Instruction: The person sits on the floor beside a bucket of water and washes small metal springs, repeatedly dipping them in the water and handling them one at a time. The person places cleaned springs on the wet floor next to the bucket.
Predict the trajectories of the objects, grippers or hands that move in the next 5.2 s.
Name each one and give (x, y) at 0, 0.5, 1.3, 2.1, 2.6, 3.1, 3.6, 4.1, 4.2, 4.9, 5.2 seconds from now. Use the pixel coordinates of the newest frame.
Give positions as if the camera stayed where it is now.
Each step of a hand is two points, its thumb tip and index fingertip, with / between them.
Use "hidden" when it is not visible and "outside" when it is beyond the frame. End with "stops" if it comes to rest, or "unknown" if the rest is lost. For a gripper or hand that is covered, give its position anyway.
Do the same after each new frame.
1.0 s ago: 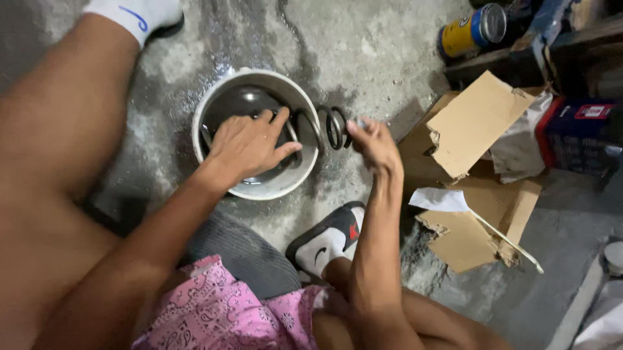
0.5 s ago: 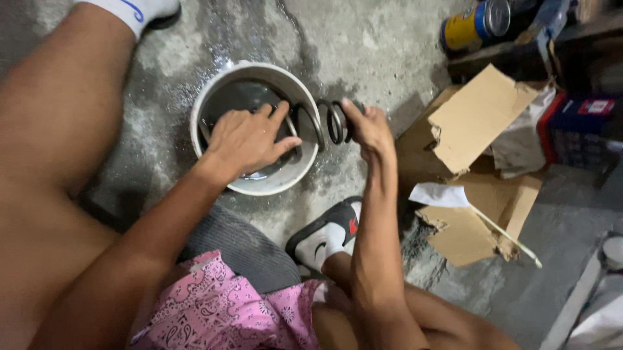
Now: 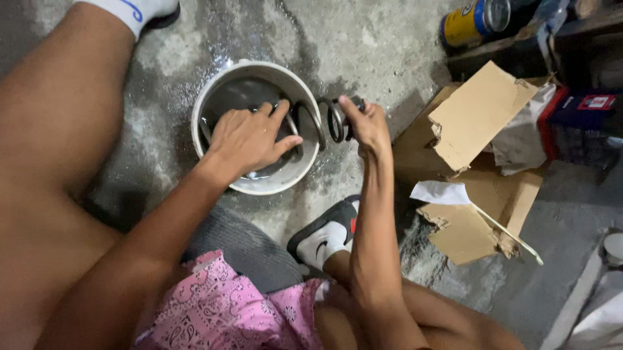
small dark scrubbing pad: (356, 105) (356, 106) (372, 123) (362, 120) (355, 109) (357, 118) (356, 117) (358, 123) (357, 118) (347, 114) (347, 113)
right hand: (347, 107)/(350, 119) (347, 105)/(348, 113) (366, 125)/(365, 117) (361, 124)/(363, 119) (352, 113)/(360, 116) (353, 109)/(364, 116) (352, 110)/(361, 116) (357, 118)/(366, 120) (354, 113)/(362, 115) (344, 108)/(352, 112) (342, 111)/(352, 115)

